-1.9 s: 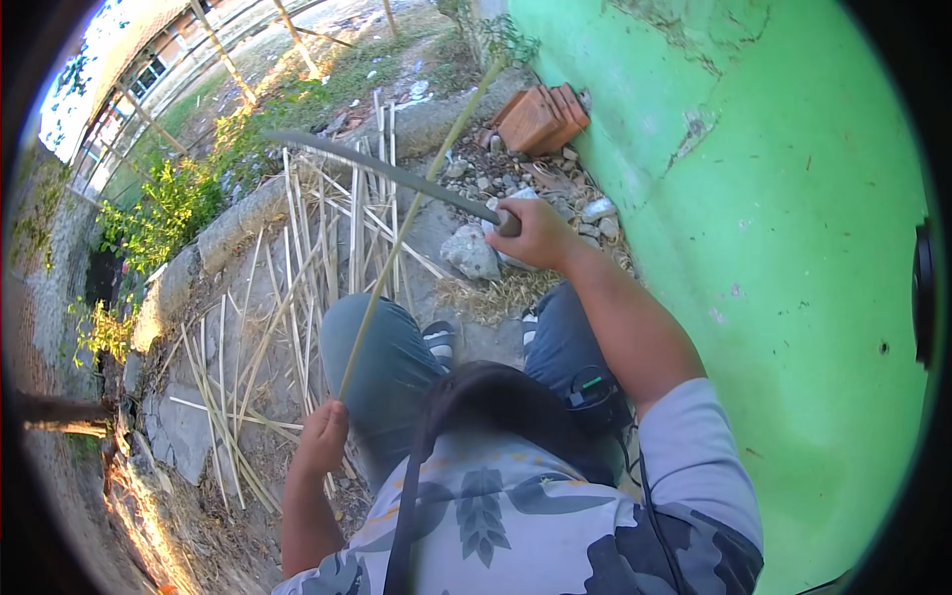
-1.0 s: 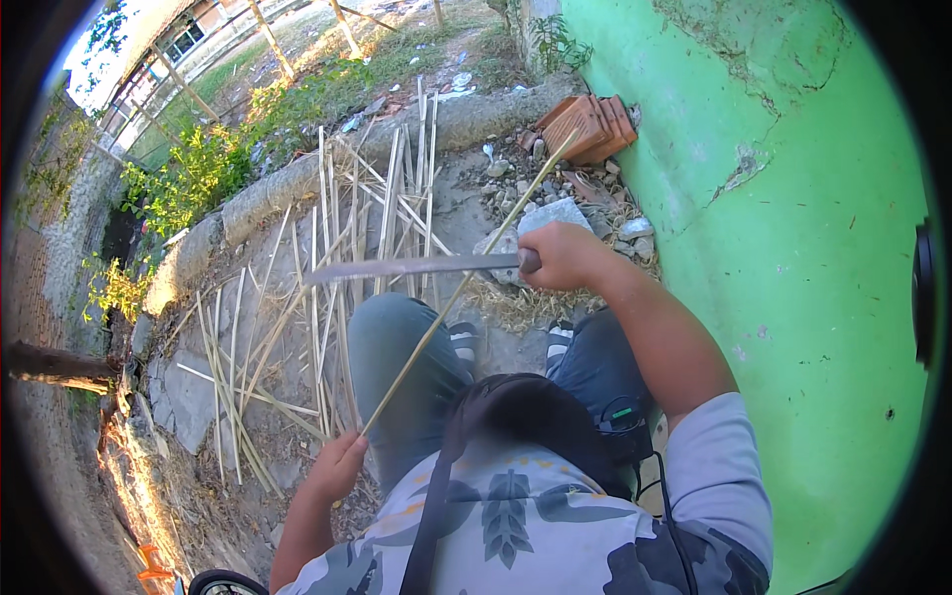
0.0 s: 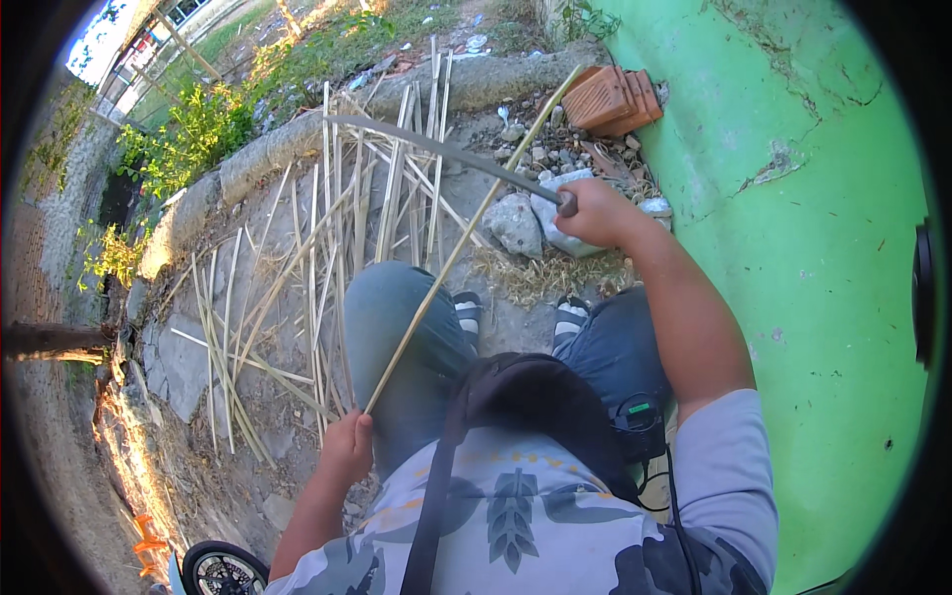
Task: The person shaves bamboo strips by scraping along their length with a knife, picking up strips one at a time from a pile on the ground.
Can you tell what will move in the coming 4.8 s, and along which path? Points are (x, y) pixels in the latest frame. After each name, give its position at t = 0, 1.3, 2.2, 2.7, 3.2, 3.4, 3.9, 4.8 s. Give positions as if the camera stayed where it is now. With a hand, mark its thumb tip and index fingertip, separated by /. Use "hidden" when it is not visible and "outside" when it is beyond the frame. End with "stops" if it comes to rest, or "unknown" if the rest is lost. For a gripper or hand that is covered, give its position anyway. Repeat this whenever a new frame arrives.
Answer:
long machete knife: (461, 155) (420, 243) (392, 284) (371, 235) (383, 255) (360, 270) (396, 206) (383, 212)
greenish bamboo strip: (469, 231) (470, 249) (444, 254) (406, 253) (413, 272) (402, 276) (421, 258) (406, 259)
left hand: (369, 414)/(366, 431) (359, 462)/(355, 472) (344, 433)/(346, 448) (320, 431)/(324, 446) (336, 426)/(335, 440) (324, 448)/(324, 460) (338, 427)/(335, 439) (333, 394)/(327, 407)
right hand: (558, 223)/(562, 218) (577, 259)/(592, 247) (513, 278)/(516, 268) (493, 254)/(500, 246) (488, 274)/(492, 265) (482, 285)/(487, 274) (503, 242)/(510, 238) (467, 243)/(472, 238)

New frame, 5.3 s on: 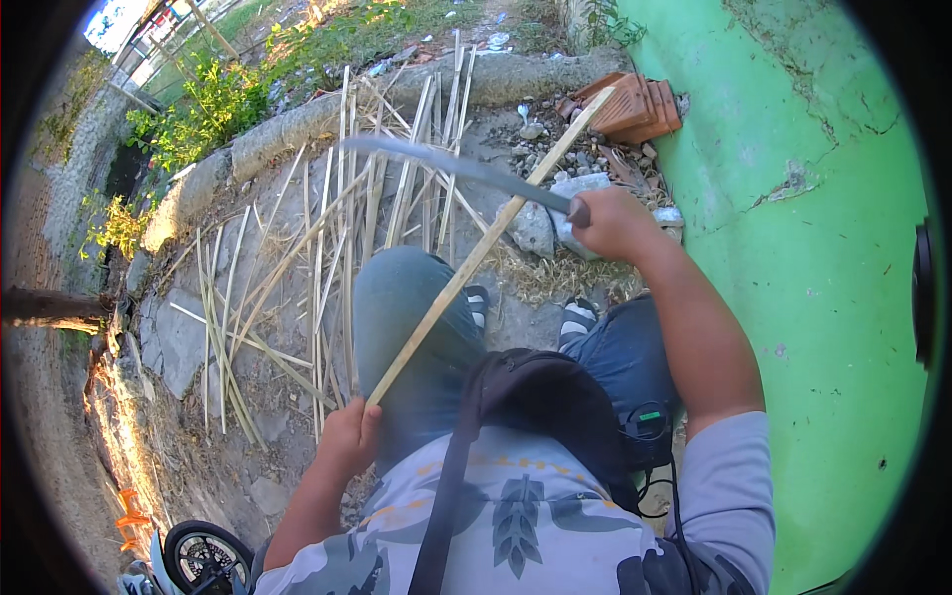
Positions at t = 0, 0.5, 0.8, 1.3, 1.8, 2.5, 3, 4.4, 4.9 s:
long machete knife: (473, 170) (425, 212) (469, 167) (495, 209) (544, 246) (534, 197) (500, 236) (598, 159) (582, 141)
greenish bamboo strip: (488, 239) (465, 232) (480, 229) (524, 250) (575, 278) (541, 258) (524, 260) (567, 251) (549, 235)
left hand: (378, 405)/(366, 421) (357, 411)/(355, 428) (372, 399)/(366, 417) (396, 463)/(387, 474) (430, 509)/(418, 510) (425, 450)/(416, 463) (409, 460)/(402, 474) (439, 465)/(428, 475) (418, 440)/(409, 452)
right hand: (575, 226)/(578, 220) (553, 243)/(559, 236) (579, 227)/(580, 221) (629, 271)/(634, 262) (692, 286)/(695, 275) (638, 268)/(642, 262) (630, 278)/(631, 271) (698, 242)/(699, 238) (676, 227)/(679, 223)

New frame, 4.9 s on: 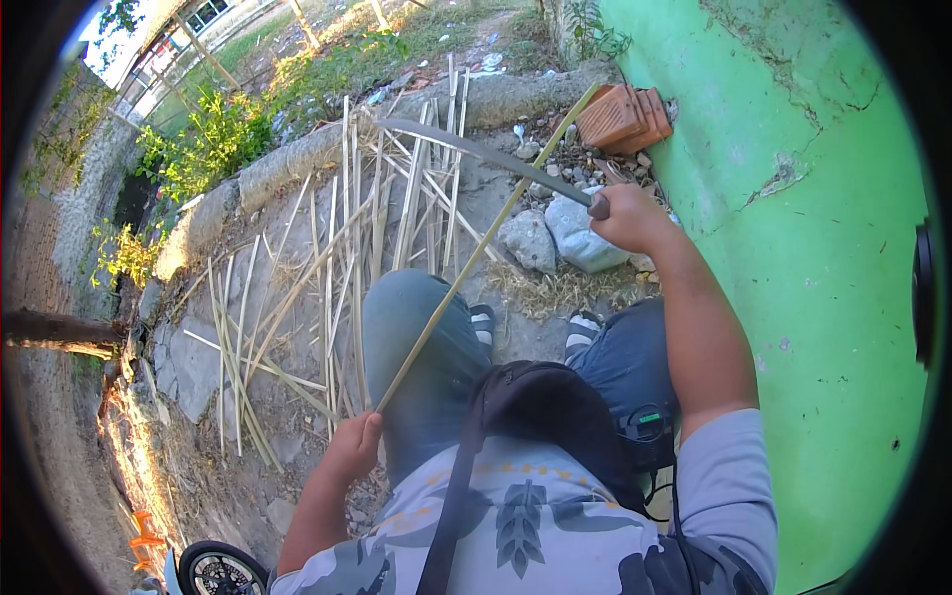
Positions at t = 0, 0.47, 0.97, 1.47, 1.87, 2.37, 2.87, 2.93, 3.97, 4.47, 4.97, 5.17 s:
long machete knife: (498, 158) (542, 127) (628, 102) hidden hidden (58, 416) (108, 314) (117, 302) (227, 168) (227, 167) (238, 157) (236, 158)
greenish bamboo strip: (485, 241) (512, 247) (538, 244) hidden (84, 463) (109, 488) (274, 379) stops
left hand: (379, 415)/(377, 430) (389, 447)/(385, 461) (432, 477)/(433, 477) unknown
right hand: (594, 219)/(600, 216) (635, 226)/(634, 212) (689, 209)/(696, 200) unknown

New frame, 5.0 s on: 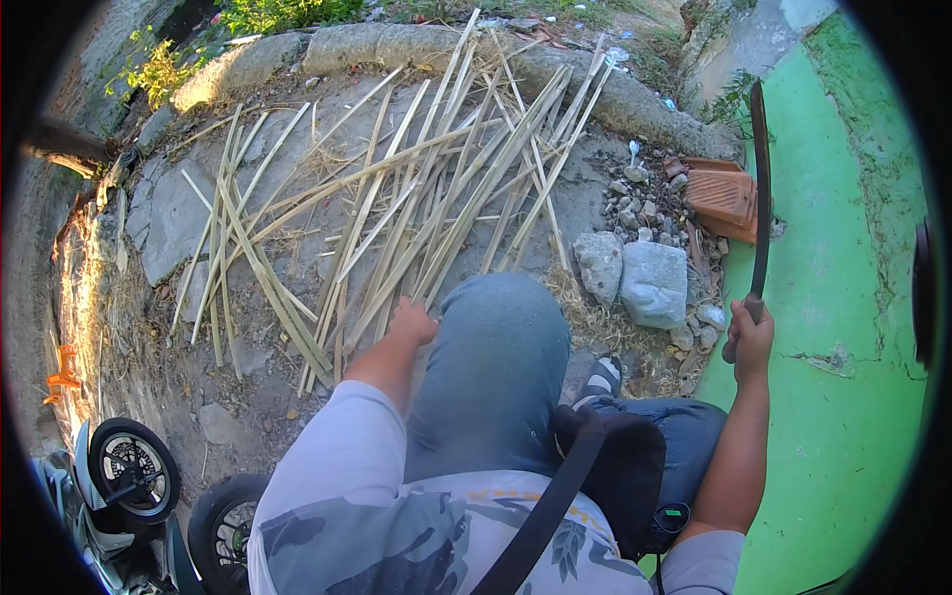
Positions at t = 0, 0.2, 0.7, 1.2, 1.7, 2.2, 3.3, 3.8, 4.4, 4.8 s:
long machete knife: (765, 208) (767, 211) (822, 270) (889, 444) hidden hidden hidden outside (817, 556) (836, 528)
tan bamboo strip: (446, 198) (446, 198) (453, 231) (530, 403) hidden hidden hidden hidden (820, 572) (820, 569)
left hand: (434, 319)/(420, 308) (424, 319)/(416, 309) (408, 369)/(397, 355) (436, 516)/(430, 507) outside unknown
right hand: (735, 299)/(739, 308) (738, 302)/(742, 312) (784, 376)/(785, 383) (828, 533)/(827, 531) unknown

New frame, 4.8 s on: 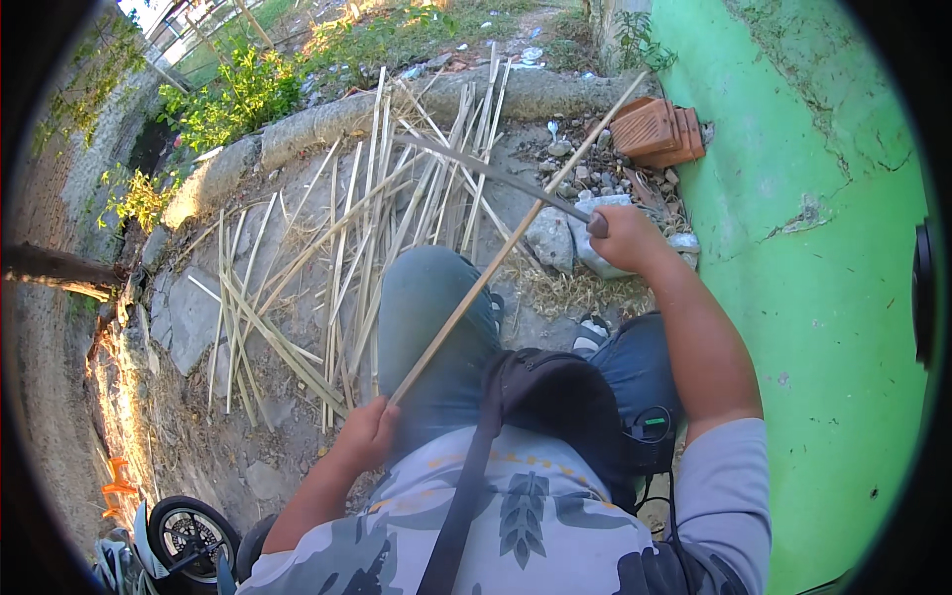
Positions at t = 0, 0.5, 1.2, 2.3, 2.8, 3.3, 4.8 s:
long machete knife: (503, 176) (489, 192) (529, 157) (514, 164) (483, 186) (462, 207) (467, 208)
tan bamboo strip: (513, 238) (516, 227) (527, 223) (519, 224) (506, 214) (497, 215) (496, 225)
left hand: (395, 408)/(387, 419) (401, 406)/(393, 417) (407, 400)/(400, 414) (404, 396)/(397, 408) (400, 361)/(391, 370) (395, 367)/(384, 376) (406, 356)/(396, 365)
right hand: (590, 238)/(592, 230) (583, 248)/(586, 241) (606, 229)/(609, 223) (599, 234)/(599, 229) (572, 222)/(575, 218) (558, 232)/(561, 229) (548, 232)/(552, 227)

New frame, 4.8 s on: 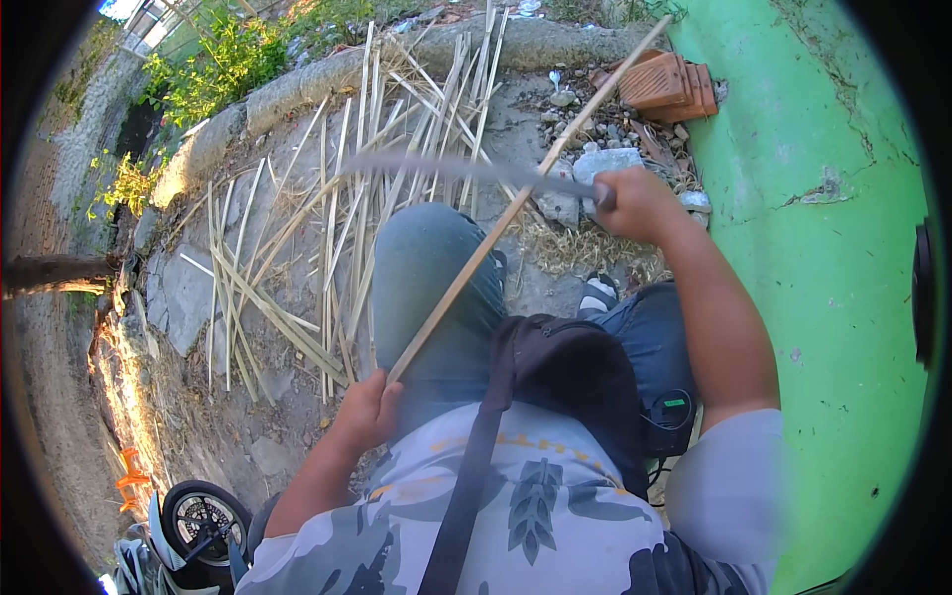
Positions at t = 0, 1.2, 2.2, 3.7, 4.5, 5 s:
long machete knife: (479, 171) (515, 154) (560, 230) (632, 165) (583, 218) (565, 263)
tan bamboo strip: (522, 196) (549, 198) (609, 222) (608, 234) (622, 211) (623, 211)
left hand: (397, 388)/(385, 398) (418, 394)/(408, 404) (456, 448)/(444, 456) (473, 447)/(457, 454) (475, 429)/(461, 437) (473, 437)/(456, 443)
right hand: (600, 210)/(605, 203) (624, 222)/(626, 219) (692, 253)/(691, 242) (708, 254)/(704, 245) (703, 245)/(706, 236) (698, 259)/(696, 248)

